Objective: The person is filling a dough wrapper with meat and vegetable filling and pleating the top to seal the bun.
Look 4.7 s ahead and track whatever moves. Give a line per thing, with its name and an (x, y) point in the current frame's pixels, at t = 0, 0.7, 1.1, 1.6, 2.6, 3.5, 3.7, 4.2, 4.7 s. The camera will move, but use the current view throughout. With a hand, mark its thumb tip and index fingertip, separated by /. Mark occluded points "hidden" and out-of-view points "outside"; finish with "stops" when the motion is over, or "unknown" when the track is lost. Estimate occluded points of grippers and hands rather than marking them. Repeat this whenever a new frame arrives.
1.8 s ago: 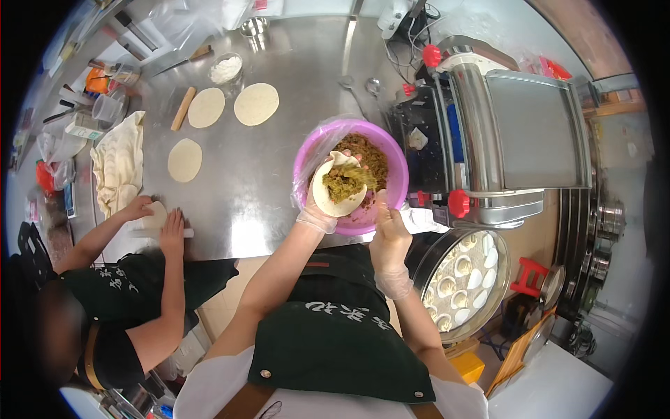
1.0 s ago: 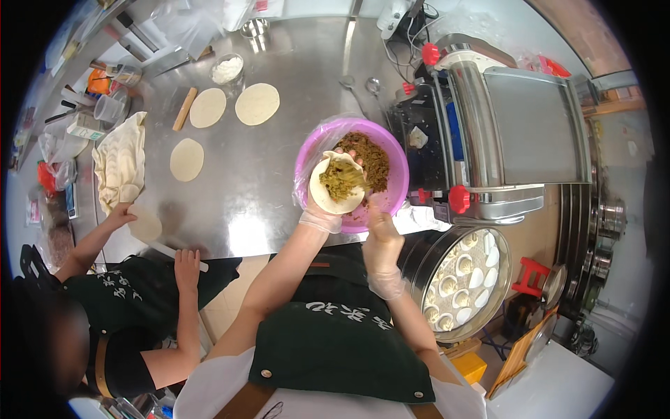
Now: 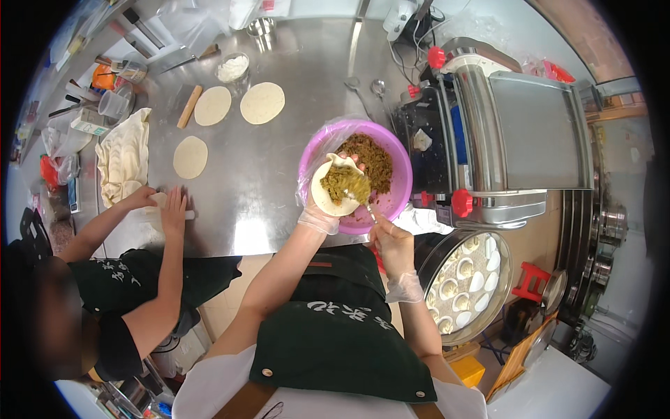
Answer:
filled dough wrapper (bun): (339, 185) (337, 185) (337, 183) (337, 182) (332, 182) (295, 202) (295, 213) (292, 218) (287, 211)
metal filling spoon: (366, 205) (372, 190) (358, 199) (359, 213) (370, 183) (374, 198) (353, 210) (339, 201) (345, 197)
left hand: (330, 159)/(341, 158) (327, 160)/(345, 155) (324, 159)/(340, 153) (326, 158)/(340, 156) (323, 158)/(342, 153) (282, 180)/(297, 173) (281, 191)/(295, 186) (275, 200)/(290, 194) (273, 190)/(287, 184)
right hand: (375, 230)/(371, 211) (377, 224)/(374, 196) (367, 224)/(367, 201) (369, 238)/(367, 215) (378, 219)/(376, 187) (382, 208)/(382, 205) (358, 209)/(360, 212) (347, 208)/(342, 197) (358, 213)/(350, 200)

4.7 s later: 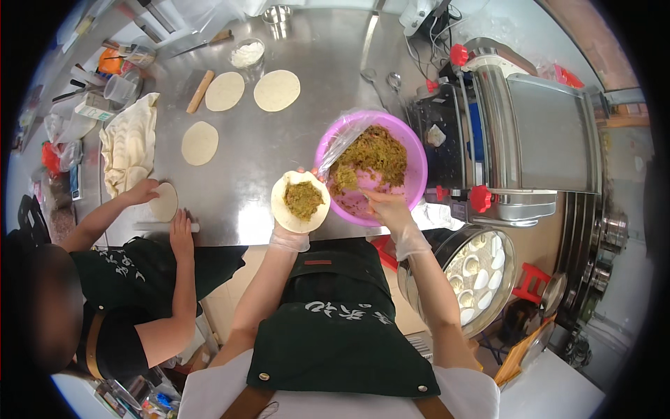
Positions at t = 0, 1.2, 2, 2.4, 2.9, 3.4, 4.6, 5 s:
filled dough wrapper (bun): (300, 201) (315, 183) (308, 199) (309, 193) (306, 204) (290, 197) (351, 170) (352, 167)
metal filling spoon: (358, 189) (394, 175) (377, 178) (377, 178) (363, 188) (349, 200) (376, 177) (382, 166)
left hand: (286, 180)/(301, 173) (302, 158)/(319, 151) (292, 177)/(308, 167) (293, 174)/(315, 165) (288, 187)/(308, 174) (271, 180)/(286, 169) (342, 146)/(358, 138) (337, 143)/(358, 136)
right hand: (371, 205)/(363, 192) (403, 202)/(402, 178) (388, 195)/(379, 175) (388, 192)/(380, 177) (371, 201)/(363, 191) (362, 209)/(354, 202) (387, 207)/(384, 183) (387, 202)/(389, 176)

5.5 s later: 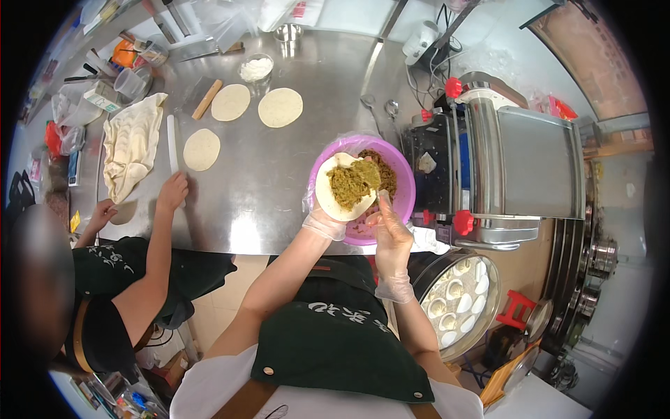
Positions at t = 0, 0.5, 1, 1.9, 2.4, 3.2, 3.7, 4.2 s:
filled dough wrapper (bun): (347, 186) (324, 191) (326, 203) (329, 221) (332, 225) (340, 233) (343, 231) (347, 232)
metal filling spoon: (377, 189) (384, 192) (391, 219) stops
left hand: (335, 164)/(354, 157) (313, 165)/(332, 157) (313, 174)/(336, 159) (303, 189)/(336, 178) (314, 192)/(355, 183) (345, 226)/(354, 210) (360, 242)/(364, 214) (363, 239)/(367, 212)
right hand: (377, 222)/(380, 198) (383, 215)/(382, 196) (354, 226)/(362, 219) (364, 240)/(372, 222) (367, 246)/(374, 231) stops

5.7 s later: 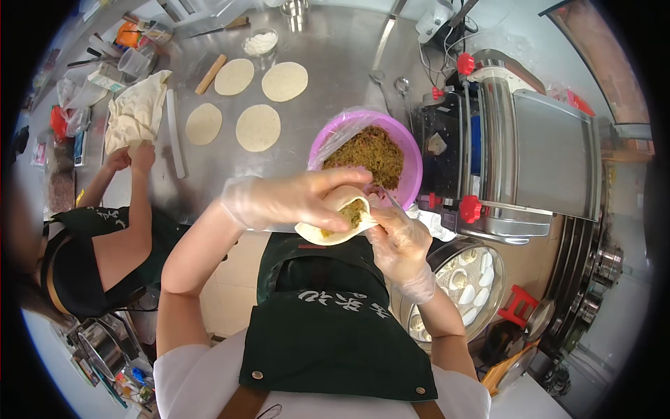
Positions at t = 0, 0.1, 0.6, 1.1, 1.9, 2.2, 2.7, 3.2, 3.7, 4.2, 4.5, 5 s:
filled dough wrapper (bun): (340, 216) (341, 206) (330, 206) (338, 211) (338, 206) (331, 208) (335, 211) (342, 213) (347, 207) (349, 206) (353, 197) (355, 198)
left hand: (347, 216)/(365, 186) (338, 206)/(359, 173) (341, 197)/(348, 173) (354, 225)/(362, 190) (335, 195)/(348, 169) (341, 200)/(344, 171) (349, 216)/(355, 186) (348, 216)/(363, 194) (352, 211)/(357, 180) (347, 215)/(360, 179) (350, 205)/(353, 166) (354, 210)/(366, 177)
right hand: (371, 222)/(371, 211) (368, 222)/(371, 209) (351, 225)/(356, 214) (358, 228)/(362, 212) (359, 227)/(367, 215) (351, 228)/(359, 217) (353, 229)/(358, 218) (354, 230)/(359, 221) (356, 225)/(365, 211) (353, 221)/(359, 206) (357, 214)/(362, 205) (354, 215)/(363, 201)

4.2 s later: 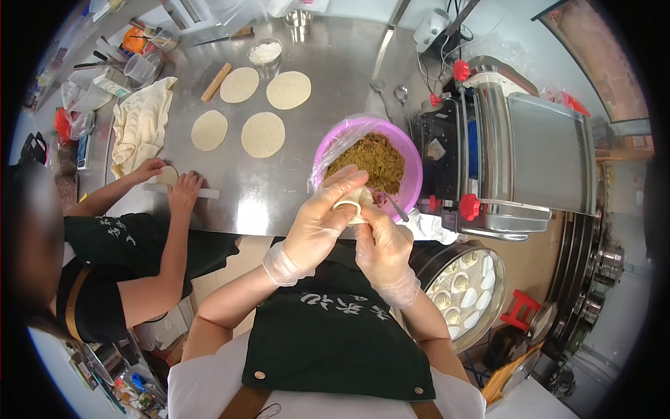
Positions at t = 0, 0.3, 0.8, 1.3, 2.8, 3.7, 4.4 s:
filled dough wrapper (bun): (354, 204) (358, 196) (360, 197) (355, 202) (394, 212) (306, 278) (295, 214)
left hand: (353, 213)/(364, 179) (355, 203)/(357, 167) (359, 208)/(370, 176) (333, 177)/(367, 176) (356, 200)/(406, 186) (287, 242)/(327, 264) (275, 224)/(281, 194)
right hand: (358, 220)/(364, 204) (362, 212)/(367, 203) (359, 213)/(367, 200) (369, 216)/(378, 206) (395, 233)/(413, 211) (309, 285)/(306, 280) (293, 230)/(315, 201)

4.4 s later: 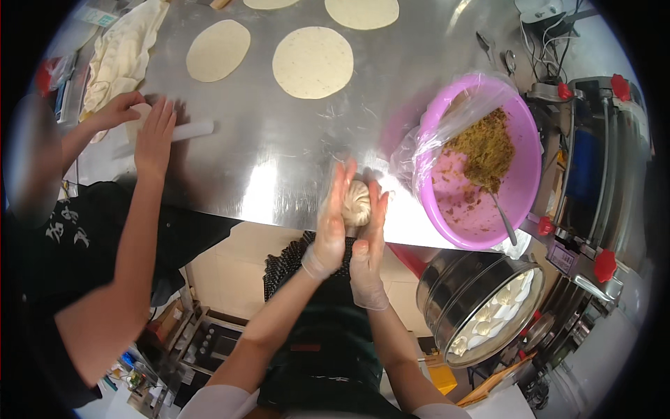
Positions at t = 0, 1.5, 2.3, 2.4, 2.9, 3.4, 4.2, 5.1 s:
left hand: (332, 227)/(336, 165) (293, 225)/(295, 172) (352, 235)/(317, 189) (351, 236)/(315, 191) (363, 228)/(333, 183) (344, 247)/(342, 175) (299, 227)/(297, 180) (356, 238)/(335, 177)
right hand: (359, 237)/(391, 185) (380, 202)/(380, 176) (382, 199)/(374, 179) (386, 204)/(377, 181) (376, 232)/(370, 214) (386, 244)/(395, 189) (377, 197)/(375, 174) (374, 242)/(392, 200)

